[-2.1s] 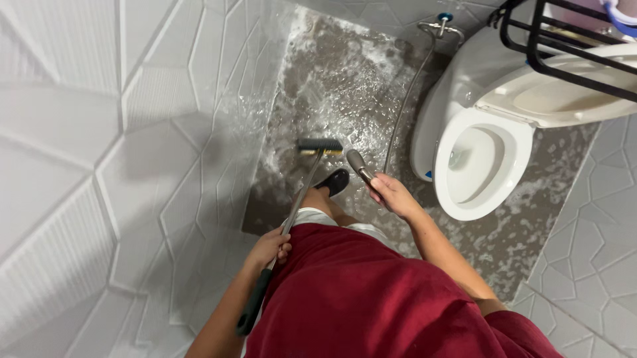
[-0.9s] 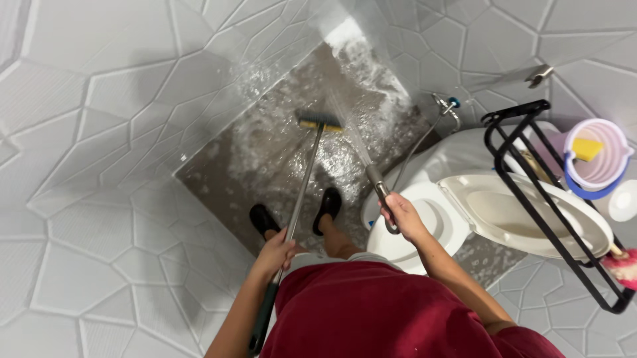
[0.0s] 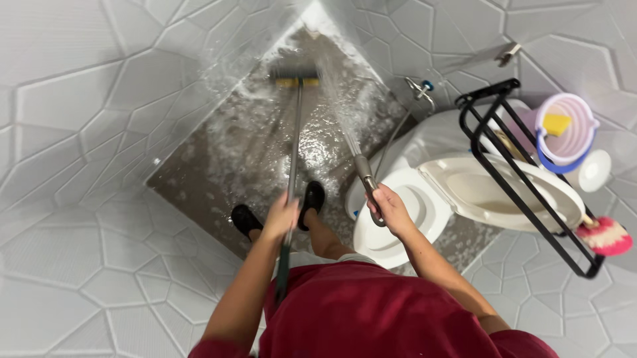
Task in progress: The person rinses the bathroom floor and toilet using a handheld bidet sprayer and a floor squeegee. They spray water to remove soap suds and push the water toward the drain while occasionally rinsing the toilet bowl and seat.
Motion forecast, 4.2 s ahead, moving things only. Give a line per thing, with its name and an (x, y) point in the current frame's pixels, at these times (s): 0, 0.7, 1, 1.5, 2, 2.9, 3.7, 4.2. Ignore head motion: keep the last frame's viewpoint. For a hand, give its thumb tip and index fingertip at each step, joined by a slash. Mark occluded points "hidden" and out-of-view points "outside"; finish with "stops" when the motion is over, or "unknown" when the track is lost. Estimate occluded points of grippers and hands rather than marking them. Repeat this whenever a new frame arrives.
long-handled floor squeegee brush with green grip: (295, 154) (307, 111) (293, 160) (266, 217) (308, 118) (238, 247) (288, 167) (298, 185)
metal handheld bidet sprayer with hose: (369, 185) (371, 176) (364, 179) (337, 180) (352, 180) (306, 223) (354, 198) (356, 191)
left hand: (296, 202)/(295, 187) (310, 146)/(308, 139) (296, 203)/(296, 194) (267, 265)/(266, 250) (316, 151)/(315, 146) (244, 289)/(239, 272) (290, 208)/(289, 195) (299, 226)/(298, 213)
right hand: (377, 190)/(367, 198) (376, 182)/(368, 189) (372, 184)/(364, 193) (343, 185)/(338, 193) (356, 182)/(350, 190) (311, 231)/(315, 239) (359, 205)/(354, 213) (361, 197)/(355, 205)

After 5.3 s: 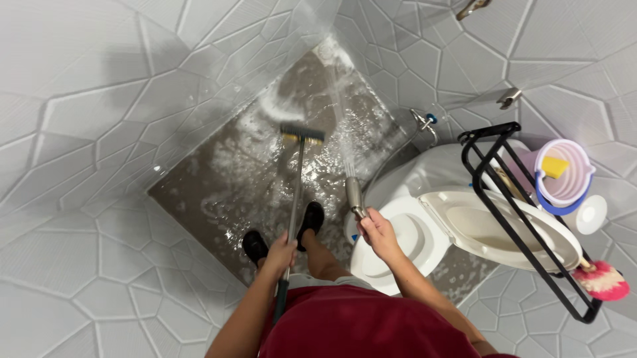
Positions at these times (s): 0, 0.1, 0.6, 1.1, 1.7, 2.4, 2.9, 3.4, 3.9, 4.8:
long-handled floor squeegee brush with green grip: (297, 194) (305, 175) (323, 143) (309, 219) (326, 123) (300, 199) (321, 136) (230, 274) (238, 251) (284, 242)
metal handheld bidet sprayer with hose: (358, 209) (362, 209) (374, 213) (363, 209) (384, 206) (363, 208) (373, 226) (304, 272) (301, 262) (330, 258)
left hand: (295, 241)/(290, 229) (305, 215)/(303, 204) (321, 180)/(320, 184) (303, 258)/(305, 249) (334, 161)/(329, 155) (297, 233)/(300, 232) (327, 169)/(326, 170) (232, 306)/(234, 298) (242, 292)/(240, 278) (277, 282)/(277, 262)
right hand: (364, 218)/(358, 222) (368, 218)/(360, 221) (380, 221)/(371, 226) (370, 217)/(367, 226) (390, 213)/(383, 221) (370, 213)/(363, 221) (378, 232)/(372, 238) (312, 278)/(320, 284) (308, 268)/(312, 274) (335, 267)/(336, 275)

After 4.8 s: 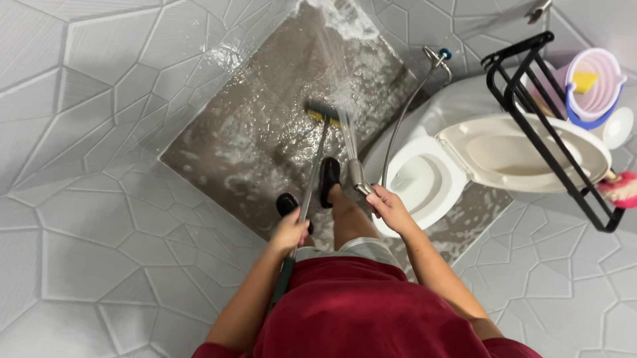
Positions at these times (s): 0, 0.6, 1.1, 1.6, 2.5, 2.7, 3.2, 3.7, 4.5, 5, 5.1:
long-handled floor squeegee brush with green grip: (311, 184) (353, 173) (355, 125) (347, 217) (304, 172) (284, 196) (305, 166) (341, 99) (349, 249) (371, 143) (375, 144)
metal handheld bidet sprayer with hose: (363, 188) (395, 192) (421, 198) (408, 216) (366, 215) (358, 206) (364, 172) (395, 162) (411, 224) (444, 219) (449, 218)
left hand: (308, 222)/(305, 205) (354, 196)/(355, 199) (363, 159)/(354, 148) (338, 245)/(339, 234) (309, 221)/(302, 204) (285, 239)/(280, 223) (308, 200)/(308, 201) (349, 135)/(347, 126) (359, 290)/(351, 275) (382, 168)/(383, 166) (386, 170)/(386, 169)
right hand: (369, 195)/(370, 204) (402, 198)/(401, 207) (430, 203)/(421, 210) (415, 224)/(408, 231) (374, 221)/(376, 231) (367, 214)/(365, 223) (372, 177)/(370, 188) (403, 167)/(398, 177) (420, 229)/(418, 237) (453, 222)/(448, 229) (458, 222)/(453, 230)

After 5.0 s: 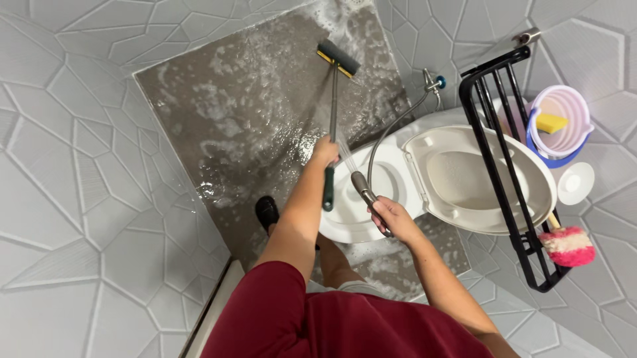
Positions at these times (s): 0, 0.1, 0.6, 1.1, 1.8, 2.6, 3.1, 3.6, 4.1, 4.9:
long-handled floor squeegee brush with green grip: (333, 114) (336, 116) (293, 255) (287, 244) (319, 133) (215, 163) (291, 52) (282, 145) (301, 204) (325, 101)
metal handheld bidet sprayer with hose: (368, 198) (374, 199) (362, 227) (352, 232) (373, 205) (300, 173) (310, 142) (338, 176) (358, 204) (361, 183)
left hand: (336, 145)/(338, 144) (339, 147)/(339, 148) (298, 297)/(294, 277) (299, 284)/(291, 268) (325, 176)/(319, 165) (219, 208)/(213, 194) (283, 88)/(281, 80) (276, 191)/(276, 174) (295, 246)/(292, 232) (324, 132)/(325, 133)
right hand: (376, 203)/(370, 213) (381, 204)/(374, 215) (367, 225)/(371, 236) (357, 231)/(362, 241) (381, 209)/(376, 219) (306, 178)/(309, 189) (314, 148)/(310, 159) (345, 185)/(341, 195) (365, 211)/(360, 220) (366, 191)/(358, 200)

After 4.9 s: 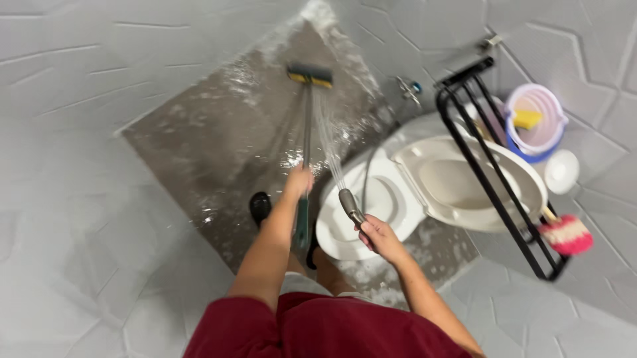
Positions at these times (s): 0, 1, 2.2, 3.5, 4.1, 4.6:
long-handled floor squeegee brush with green grip: (308, 137) (247, 221) (206, 236) (279, 131) (307, 229) (338, 104)
metal handheld bidet sprayer with hose: (356, 216) (314, 238) (292, 241) (335, 206) (375, 235) (390, 228)
left hand: (312, 166)/(313, 167) (259, 252)/(252, 239) (227, 259)/(215, 251) (278, 161)/(279, 161) (305, 266)/(306, 259) (343, 132)/(345, 131)
right hand: (363, 224)/(356, 233) (322, 240)/(327, 247) (300, 242)/(307, 249) (342, 212)/(337, 222) (383, 239)/(379, 249) (398, 235)/(389, 244)

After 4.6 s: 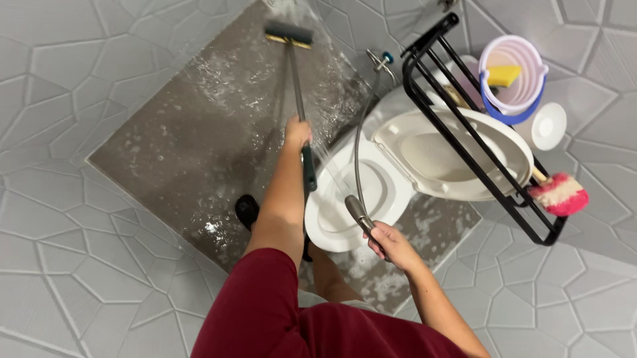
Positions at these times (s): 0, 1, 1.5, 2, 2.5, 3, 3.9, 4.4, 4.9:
long-handled floor squeegee brush with green grip: (298, 92) (227, 271) (246, 93) (234, 147) (275, 250) (300, 107) (310, 190) (316, 205) (295, 215)
metal handheld bidet sprayer with hose: (364, 221) (289, 245) (296, 192) (294, 197) (339, 230) (357, 208) (370, 245) (446, 312) (393, 326)
left hand: (309, 121)/(311, 119) (244, 309)/(231, 293) (254, 132)/(252, 130) (240, 187)/(242, 174) (281, 295)/(278, 275) (309, 135)/(308, 133) (318, 228)/(310, 213) (316, 236)/(315, 231) (288, 244)/(288, 244)
right hand: (373, 227)/(366, 237) (298, 249)/(308, 253) (302, 195)/(302, 207) (302, 201)/(303, 213) (344, 229)/(346, 241) (365, 213)/(358, 223) (380, 251)/(368, 257) (456, 320)/(438, 303) (403, 331)/(390, 317)

